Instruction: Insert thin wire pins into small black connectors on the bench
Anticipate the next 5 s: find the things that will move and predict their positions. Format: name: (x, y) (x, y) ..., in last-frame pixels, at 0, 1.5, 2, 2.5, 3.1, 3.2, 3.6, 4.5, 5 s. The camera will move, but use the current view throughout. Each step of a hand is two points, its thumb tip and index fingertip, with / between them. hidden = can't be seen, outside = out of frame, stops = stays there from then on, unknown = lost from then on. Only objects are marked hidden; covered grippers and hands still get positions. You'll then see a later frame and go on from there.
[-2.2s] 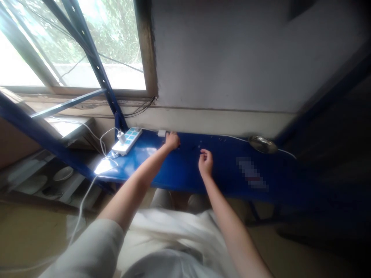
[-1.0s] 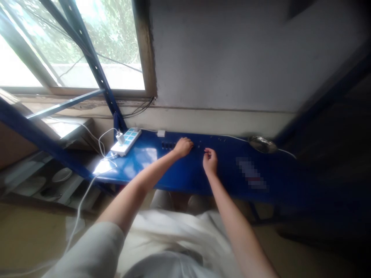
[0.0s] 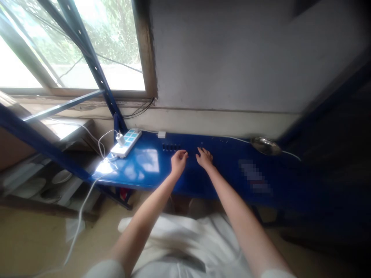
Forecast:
small black connector: hidden (192, 148) (193, 148) (192, 149) (189, 150) (189, 150) (188, 148) (183, 148) (184, 148)
left hand: (187, 153)/(187, 152) (181, 147)/(182, 148) (182, 146)/(182, 148) (189, 147)/(188, 148) (188, 147)/(187, 147) (187, 147)/(187, 146) (182, 149)/(182, 145) (174, 154)/(175, 155) (172, 151)/(174, 154)
right hand: (197, 155)/(197, 149) (198, 149)/(198, 150) (198, 147)/(199, 149) (196, 146)/(197, 148) (192, 150)/(194, 150) (190, 151)/(193, 151) (187, 153)/(190, 152) (184, 152)/(184, 152) (197, 151)/(197, 149)

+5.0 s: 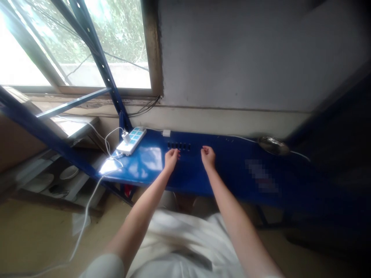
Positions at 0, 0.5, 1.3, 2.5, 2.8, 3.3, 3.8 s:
left hand: (178, 149)/(180, 153) (178, 151)/(180, 154) (179, 153)/(180, 156) (179, 153)/(181, 156) (179, 154)/(181, 157) (180, 153)/(181, 156) (190, 147)/(191, 146)
right hand: (202, 149)/(202, 147) (205, 155)/(205, 153) (205, 157)/(204, 155) (188, 151)/(189, 150) (188, 150)/(189, 150) (192, 152)/(192, 152) (194, 150)/(194, 149)

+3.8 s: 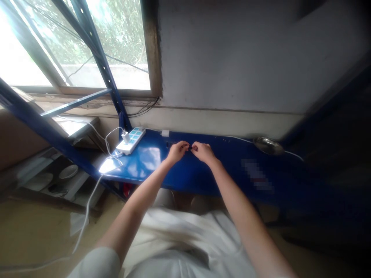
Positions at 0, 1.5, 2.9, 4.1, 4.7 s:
small black connector: (191, 147) (193, 144) (192, 144) (189, 146) (201, 140)
left hand: (188, 147)/(189, 145) (189, 141)/(188, 143) (187, 138)/(184, 144) (188, 143)/(187, 146) (182, 155)/(182, 160)
right hand: (192, 149)/(191, 149) (195, 141)/(196, 147) (194, 146)/(194, 145) (190, 148)/(193, 148) (198, 143)/(199, 144)

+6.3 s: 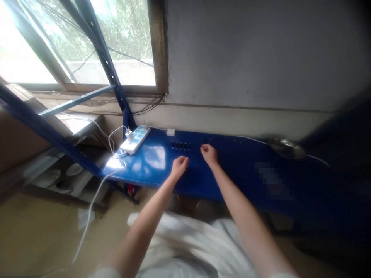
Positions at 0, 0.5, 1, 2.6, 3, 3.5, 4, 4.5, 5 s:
small black connector: (190, 147) (189, 146) (189, 146) (203, 145) (198, 143) (196, 145) (196, 144) (196, 148) (207, 144)
left hand: (188, 158)/(188, 163) (187, 158)/(188, 163) (188, 158)/(188, 163) (188, 141)/(189, 150) (194, 143)/(194, 146) (194, 142)/(193, 144) (195, 145)/(195, 147) (194, 149)/(196, 147) (189, 159)/(190, 159)
right hand: (202, 148)/(201, 147) (188, 150)/(189, 147) (190, 148)/(189, 146) (210, 141)/(204, 150) (203, 143)/(202, 145) (197, 148)/(197, 150) (194, 150)/(194, 151) (192, 153)/(193, 155) (206, 147)/(206, 147)

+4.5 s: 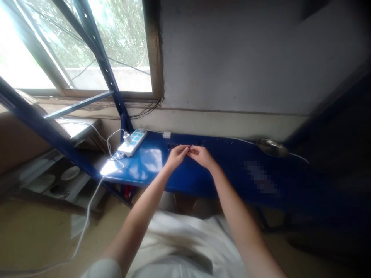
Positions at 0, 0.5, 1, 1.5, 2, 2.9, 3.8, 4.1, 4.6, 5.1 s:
small black connector: (190, 148) (201, 146) stops
left hand: (188, 149)/(191, 147) (184, 159)/(186, 159) (184, 160)/(186, 161) (183, 160)/(185, 161) (183, 160)/(185, 162) (183, 160)/(185, 162) (183, 160)/(185, 162) (183, 159)/(181, 150) (184, 153)/(180, 140) (181, 150)/(183, 149)
right hand: (186, 153)/(188, 154) (200, 148)/(200, 148) (199, 148)/(199, 147) (199, 147)/(199, 147) (199, 148)/(199, 147) (202, 149)/(202, 149) (201, 150)/(203, 149) (202, 151)/(203, 149) (200, 150)/(200, 149) (199, 149)/(198, 149)

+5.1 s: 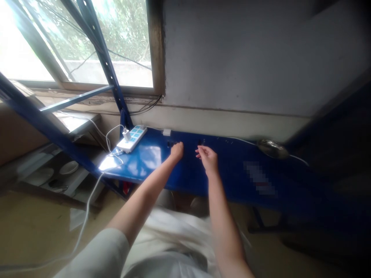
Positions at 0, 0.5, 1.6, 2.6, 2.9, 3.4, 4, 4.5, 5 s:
small black connector: (185, 142) (189, 141) (186, 143) (188, 140) (187, 142) (200, 147) stops
left hand: (180, 148)/(183, 147) (188, 138)/(190, 138) (185, 138)/(185, 143) (185, 139)/(188, 137) (184, 143)/(188, 140) (180, 157)/(183, 155) (180, 158)/(182, 158) stops
right hand: (199, 147)/(198, 147) (199, 138)/(198, 140) (189, 141)/(190, 143) (185, 143)/(188, 145) (184, 145)/(186, 146) (198, 148)/(199, 149) (199, 149)/(199, 149) (199, 149)/(199, 149) (202, 150)/(201, 151)

